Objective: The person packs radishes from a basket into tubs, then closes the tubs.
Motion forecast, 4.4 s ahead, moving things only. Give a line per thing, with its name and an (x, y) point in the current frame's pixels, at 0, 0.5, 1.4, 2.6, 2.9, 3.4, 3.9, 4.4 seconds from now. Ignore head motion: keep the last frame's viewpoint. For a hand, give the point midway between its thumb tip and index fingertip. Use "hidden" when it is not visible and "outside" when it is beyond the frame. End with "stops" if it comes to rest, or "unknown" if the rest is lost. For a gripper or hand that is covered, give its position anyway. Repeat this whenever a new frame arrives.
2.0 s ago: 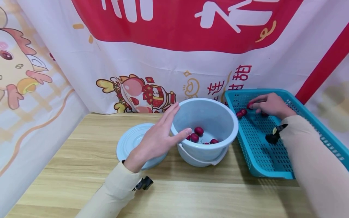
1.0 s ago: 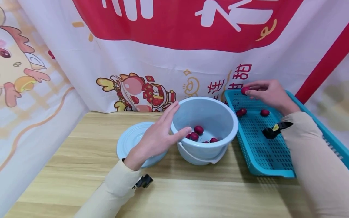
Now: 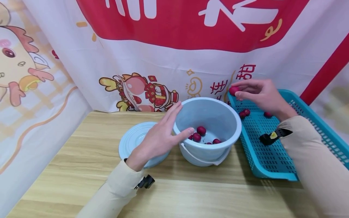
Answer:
red radish: (234, 91) (219, 100) (211, 114) (212, 136) stops
right hand: (231, 90) (216, 100) (208, 113) (208, 116) (208, 115) (219, 103) (238, 94) (255, 90)

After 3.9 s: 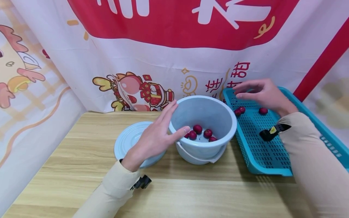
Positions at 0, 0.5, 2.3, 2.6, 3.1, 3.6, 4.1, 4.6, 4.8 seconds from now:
red radish: (263, 111) (263, 111) (263, 111) (261, 113) (260, 113) (256, 103) (253, 87) (249, 84) (244, 83)
right hand: (233, 92) (249, 88) (257, 106) (256, 111) (256, 112) (252, 102) (249, 86) (246, 81) (242, 82)

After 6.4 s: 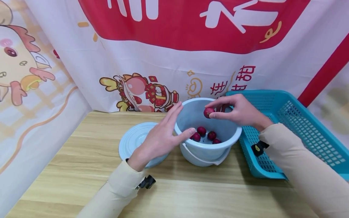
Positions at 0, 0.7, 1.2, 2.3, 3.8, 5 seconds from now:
red radish: (209, 113) (207, 119) (195, 138) hidden hidden hidden
right hand: (206, 111) (203, 119) (204, 120) (223, 95) (246, 97) (239, 114)

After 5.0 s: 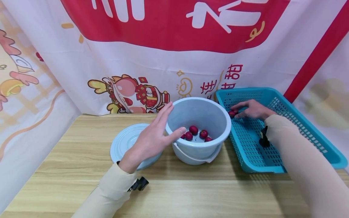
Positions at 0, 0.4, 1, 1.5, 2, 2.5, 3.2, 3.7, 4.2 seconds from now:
red radish: (234, 111) (235, 113) (235, 110) (232, 100) (229, 92) (228, 89) (219, 91) (203, 99) (195, 112)
right hand: (230, 112) (230, 113) (231, 109) (230, 99) (228, 90) (226, 88) (218, 89) (202, 98) (195, 111)

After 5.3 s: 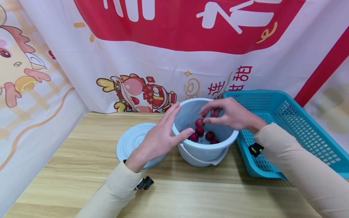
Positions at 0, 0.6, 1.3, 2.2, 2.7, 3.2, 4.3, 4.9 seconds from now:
red radish: (200, 123) (209, 143) stops
red radish: (243, 113) (243, 113) (243, 113) (243, 113) (243, 113) (243, 113) (245, 115) (243, 102)
right hand: (200, 118) (202, 115) (225, 94) (244, 92) (243, 100) (243, 109) (241, 115) (238, 101)

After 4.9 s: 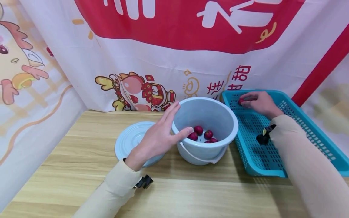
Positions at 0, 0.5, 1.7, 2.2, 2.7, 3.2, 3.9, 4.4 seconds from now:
red radish: (242, 102) (241, 92) (219, 97) (208, 106) (204, 109) (203, 111) (199, 136) (199, 136)
right hand: (237, 101) (236, 89) (216, 95) (205, 105) (201, 108) (201, 110) (202, 111) (207, 109)

